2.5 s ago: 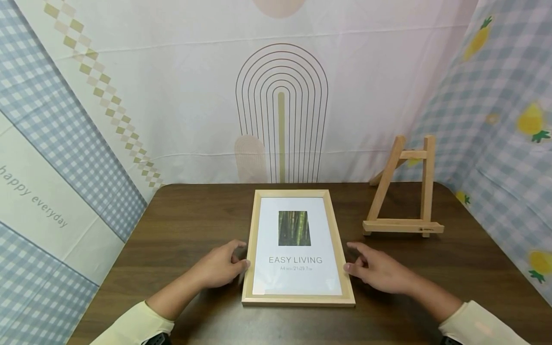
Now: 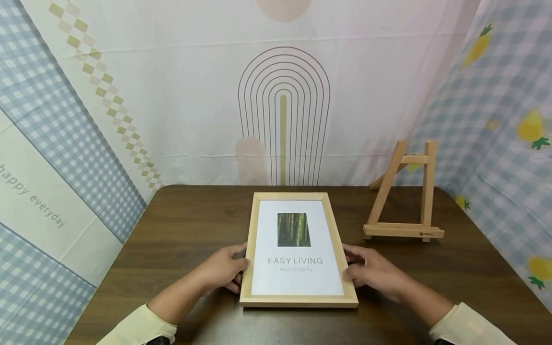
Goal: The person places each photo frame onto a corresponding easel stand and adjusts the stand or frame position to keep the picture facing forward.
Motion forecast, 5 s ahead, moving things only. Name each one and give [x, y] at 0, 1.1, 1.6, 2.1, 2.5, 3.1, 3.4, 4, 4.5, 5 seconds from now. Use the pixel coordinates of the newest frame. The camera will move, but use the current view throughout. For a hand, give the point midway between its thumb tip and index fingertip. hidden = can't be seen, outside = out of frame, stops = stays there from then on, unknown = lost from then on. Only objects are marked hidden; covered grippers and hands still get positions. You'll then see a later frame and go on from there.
light wooden photo frame: [295, 243] [296, 242] [296, 243] [296, 243] [296, 242] [296, 239] [297, 236] [298, 232] [297, 229] [298, 225]
left hand: [251, 253] [251, 253] [251, 254] [252, 253] [252, 253] [253, 250] [253, 248] [254, 245] [254, 243] [254, 241]
right hand: [342, 257] [346, 254] [346, 254] [346, 254] [346, 254] [346, 251] [346, 250] [348, 247] [348, 244] [348, 241]

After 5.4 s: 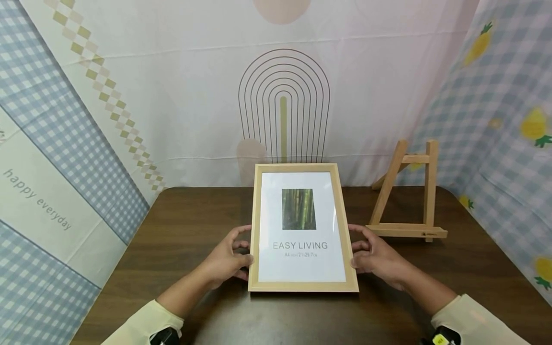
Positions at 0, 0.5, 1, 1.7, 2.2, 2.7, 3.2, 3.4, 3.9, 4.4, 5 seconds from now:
light wooden photo frame: [299, 225] [301, 223] [301, 220] [302, 215] [303, 212] [304, 209] [303, 206] [304, 204] [305, 202] [306, 199] [306, 195]
left hand: [256, 241] [256, 239] [256, 238] [257, 235] [257, 232] [258, 230] [257, 228] [257, 227] [258, 225] [259, 223] [259, 219]
right hand: [350, 241] [351, 239] [352, 237] [353, 234] [354, 233] [355, 230] [355, 228] [355, 227] [357, 224] [358, 222] [357, 219]

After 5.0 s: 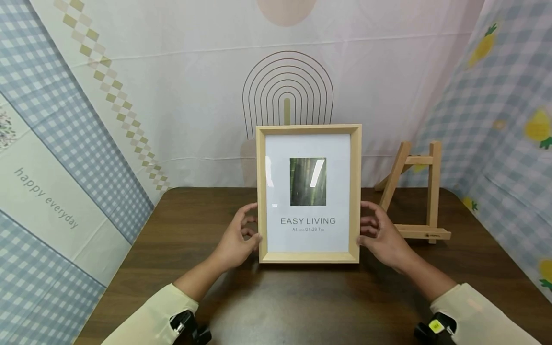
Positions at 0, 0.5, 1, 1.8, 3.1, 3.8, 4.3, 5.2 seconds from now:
light wooden photo frame: [309, 196] [308, 192] [311, 189] [315, 185] [320, 180] [320, 179] [322, 178] [327, 175]
left hand: [262, 219] [261, 217] [263, 214] [267, 210] [271, 205] [270, 205] [272, 203] [277, 200]
right hand: [360, 219] [360, 216] [363, 214] [367, 210] [373, 205] [374, 206] [376, 205] [381, 202]

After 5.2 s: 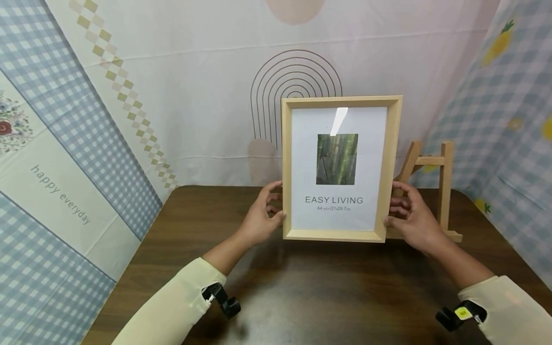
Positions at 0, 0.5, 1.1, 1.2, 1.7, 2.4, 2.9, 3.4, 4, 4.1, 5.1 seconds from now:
light wooden photo frame: [336, 172] [338, 171] [342, 169] [342, 168] [344, 168] [344, 168] [347, 167] [347, 166] [350, 167] [350, 167] [355, 164]
left hand: [286, 198] [287, 196] [290, 194] [290, 193] [293, 193] [293, 192] [295, 192] [295, 191] [297, 191] [297, 191] [303, 188]
right hand: [391, 199] [393, 198] [396, 197] [396, 196] [399, 196] [399, 195] [402, 194] [402, 195] [405, 195] [405, 195] [410, 192]

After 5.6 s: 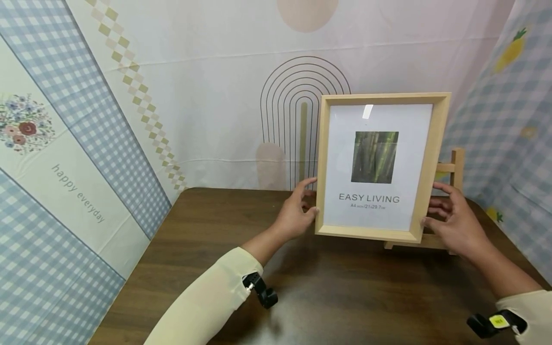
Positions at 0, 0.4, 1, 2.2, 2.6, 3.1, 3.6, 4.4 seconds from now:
light wooden photo frame: [373, 169] [374, 168] [377, 168] [383, 165] [385, 165] [389, 166] [391, 166] [396, 164]
left hand: [319, 193] [320, 193] [322, 193] [328, 191] [330, 190] [332, 191] [334, 191] [338, 190]
right hand: [429, 199] [430, 198] [433, 198] [438, 195] [441, 194] [445, 197] [446, 197] [452, 195]

